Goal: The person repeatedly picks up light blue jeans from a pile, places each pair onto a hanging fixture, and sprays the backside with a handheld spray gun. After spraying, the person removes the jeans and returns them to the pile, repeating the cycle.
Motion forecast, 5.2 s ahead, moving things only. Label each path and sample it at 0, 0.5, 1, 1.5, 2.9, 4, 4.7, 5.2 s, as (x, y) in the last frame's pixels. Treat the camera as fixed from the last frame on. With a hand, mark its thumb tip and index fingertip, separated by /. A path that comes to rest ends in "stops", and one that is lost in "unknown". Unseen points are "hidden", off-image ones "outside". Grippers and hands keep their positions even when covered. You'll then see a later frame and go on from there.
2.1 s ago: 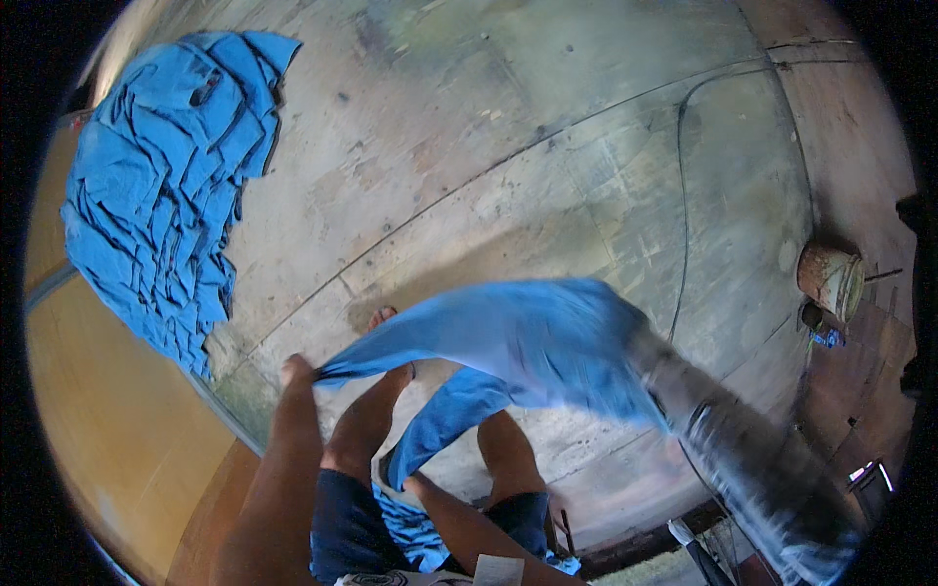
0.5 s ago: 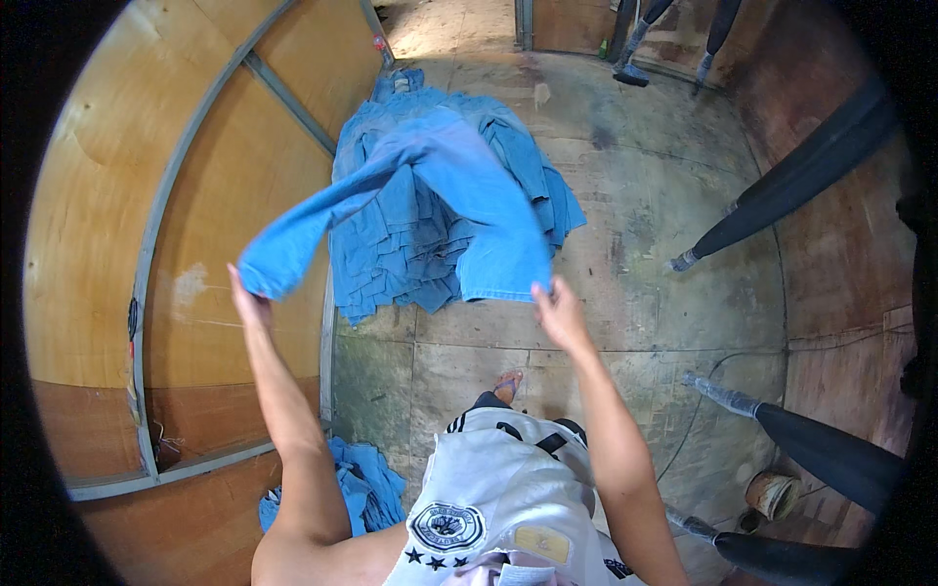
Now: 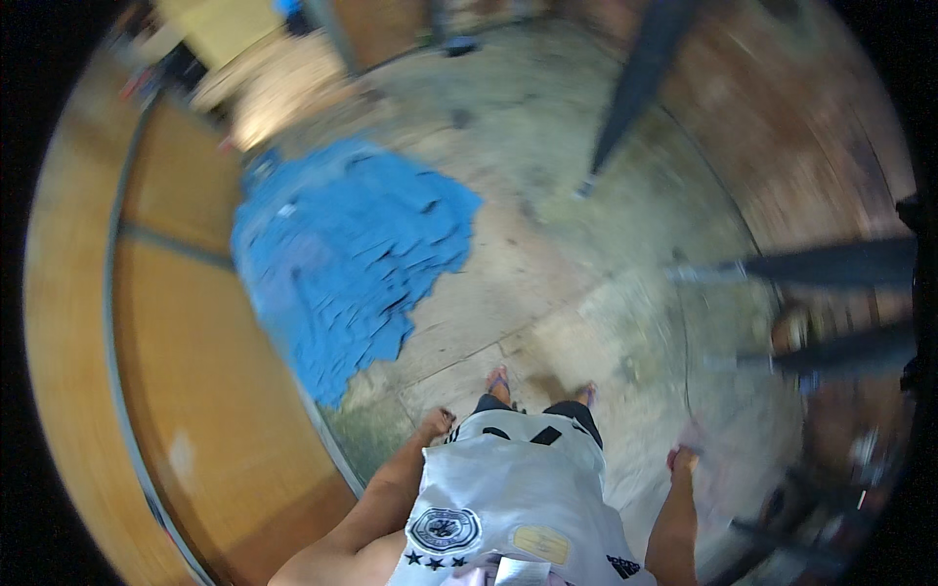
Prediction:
light blue jeans: hidden (597, 577) (597, 577) (601, 572) (699, 474) (714, 402) (658, 380) (657, 366)
left hand: (453, 420)/(451, 416) (475, 302)/(468, 302) (595, 511)/(591, 507) (563, 446)/(554, 442) (694, 457)/(708, 450) (705, 405)/(701, 396) (649, 358)/(645, 357) (639, 334)/(633, 336)
right hand: (683, 444)/(676, 449) (477, 530)/(470, 527) (566, 582)/(560, 580) outside (694, 515)/(709, 492) (741, 410)/(742, 399) (689, 392)/(687, 395) (704, 362)/(704, 362)

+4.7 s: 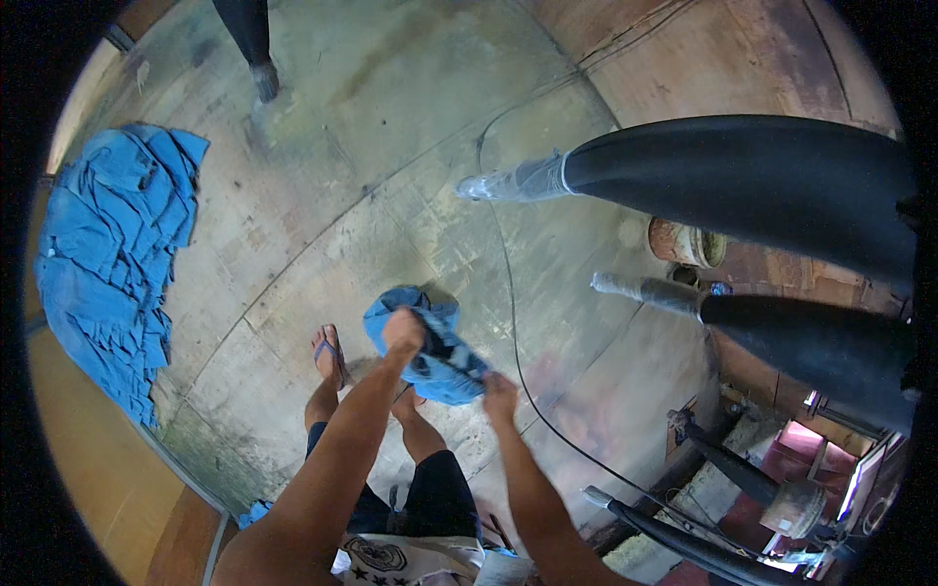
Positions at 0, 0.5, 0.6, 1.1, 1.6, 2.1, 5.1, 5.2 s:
light blue jeans: (437, 352) (436, 326) (403, 311) (400, 359) (628, 359) hidden hidden hidden
left hand: (414, 321)/(411, 319) (394, 285)/(390, 288) (343, 264)/(338, 274) (342, 284)/(324, 308) (702, 143)/(657, 163) unknown
right hand: (485, 374)/(484, 376) (516, 316)/(518, 316) (482, 289)/(486, 288) (544, 367)/(554, 373) (742, 373)/(740, 386) unknown

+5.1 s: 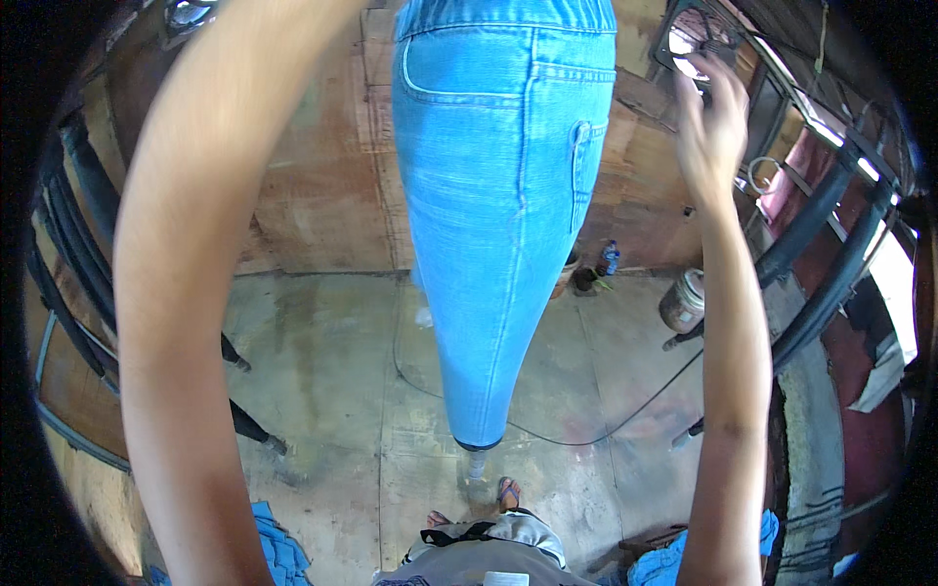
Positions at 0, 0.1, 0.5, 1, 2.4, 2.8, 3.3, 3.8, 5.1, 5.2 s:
light blue jeans: hidden hidden (491, 214) (504, 223) (472, 212) (501, 218) (496, 207) (466, 214) (457, 199) (457, 197)
black inflatable two-legged fixture: hidden hidden (435, 197) (418, 193) (415, 173) (430, 173) (438, 165) (430, 173) (435, 156) (435, 155)
spray gun with canister: (684, 300) (684, 300) (684, 300) (710, 306) (632, 403) (697, 390) (599, 458) (606, 431) (585, 482) (592, 482)
right hand: (685, 84)/(697, 65) (753, 185)/(774, 174) (718, 296)/(722, 284) (738, 252)/(714, 266) (639, 372)/(624, 339) (708, 382)/(690, 329) (579, 420)/(580, 404) (638, 419)/(598, 398) (583, 459)/(577, 445) (592, 456)/(585, 438)

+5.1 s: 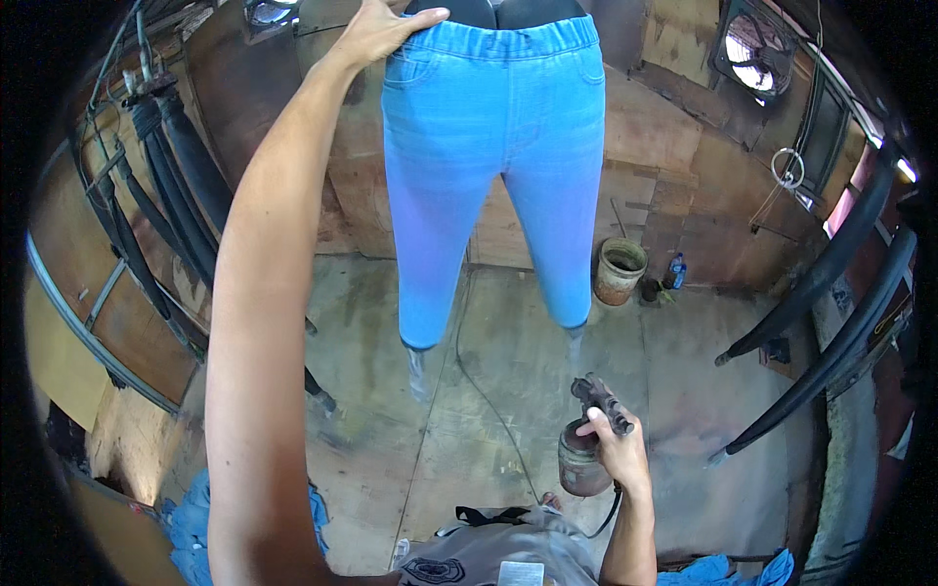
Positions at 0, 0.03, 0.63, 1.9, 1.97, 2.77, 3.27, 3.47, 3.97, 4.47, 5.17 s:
light blue jeans: (495, 158) (497, 157) (499, 181) (514, 151) (513, 151) (497, 163) (500, 160) (506, 161) (499, 163) (501, 146) (510, 143)
black inflatable two-legged fixture: (495, 139) (496, 138) (503, 158) (520, 123) (520, 122) (501, 141) (505, 138) (512, 140) (505, 134) (500, 116) (511, 90)
spray gun with canister: (591, 435) (597, 435) (678, 316) (645, 327) (653, 309) (625, 284) (594, 338) (633, 275) (595, 326) (564, 354) (662, 401)
left hand: (443, 16)/outside (434, 17)/outside outside outside outside outside outside outside outside outside/(433, 4) outside
right hand: (593, 411)/(592, 402) (601, 409)/(601, 395) (684, 307)/(686, 271) (635, 301)/(640, 279) (645, 287)/(653, 255) (641, 305)/(639, 252) (600, 336)/(593, 282) (644, 322)/(653, 242) (608, 332)/(601, 262) (558, 340)/(542, 310) (650, 397)/(654, 364)

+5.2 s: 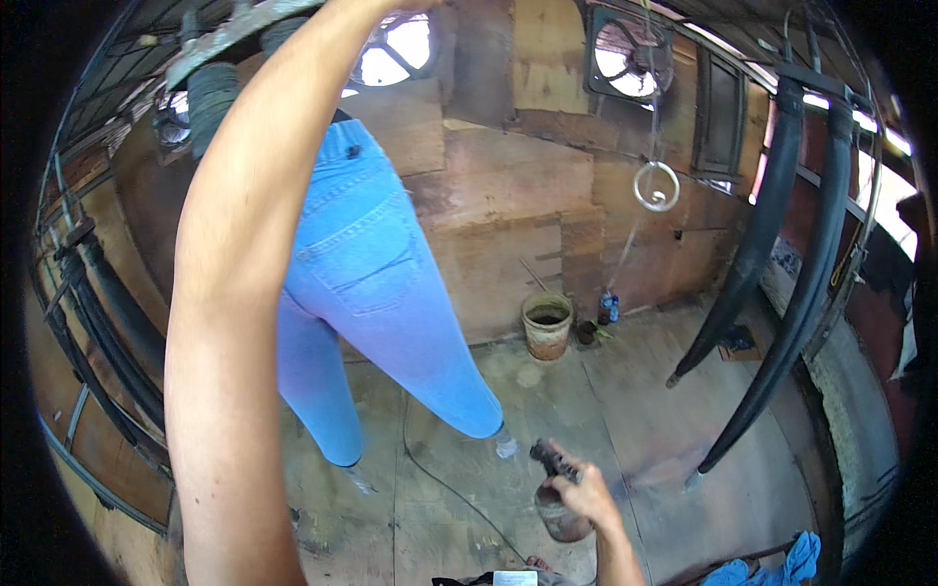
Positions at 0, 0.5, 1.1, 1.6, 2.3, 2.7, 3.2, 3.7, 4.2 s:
light blue jeans: (352, 286) (352, 286) (352, 286) (352, 286) (352, 286) (356, 262) (367, 267) (375, 277) (384, 271)
spray gun with canister: (560, 491) (607, 356) (600, 359) (623, 331) stops
left hand: outside (567, 253)/(589, 270) (524, 397)/(520, 366) outside (337, 468)/(342, 468) (338, 441)/(352, 455) (362, 448)/(370, 458) (354, 457)/(362, 456) (358, 424)/(362, 432)
right hand: (554, 484)/(554, 448) (626, 364)/(605, 307) (620, 350)/(617, 346) (611, 459)/(623, 433) (509, 392)/(505, 396) (484, 395)/(488, 400) (475, 411)/(479, 414) (508, 434)/(512, 433) (515, 453)/(511, 461)

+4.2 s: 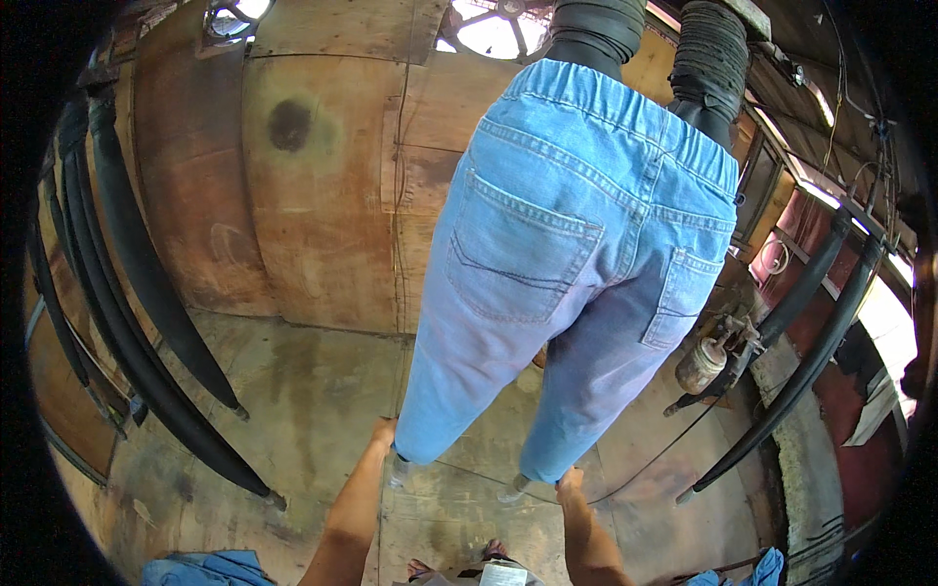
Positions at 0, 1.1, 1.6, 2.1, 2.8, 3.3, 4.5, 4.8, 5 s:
light blue jeans: (572, 271) (534, 300) (521, 351) (542, 376) (580, 416) (536, 545) hidden hidden hidden
left hand: (402, 415)/(401, 423) (413, 413)/(417, 417) (406, 429)/(410, 436) (427, 448)/(429, 455) (450, 507)/(456, 516) outside unknown
right hand: (564, 460)/(556, 467) (556, 401)/(552, 400) (525, 416)/(526, 413) (556, 446)/(553, 446) (544, 492)/(538, 498) outside outside outside outside

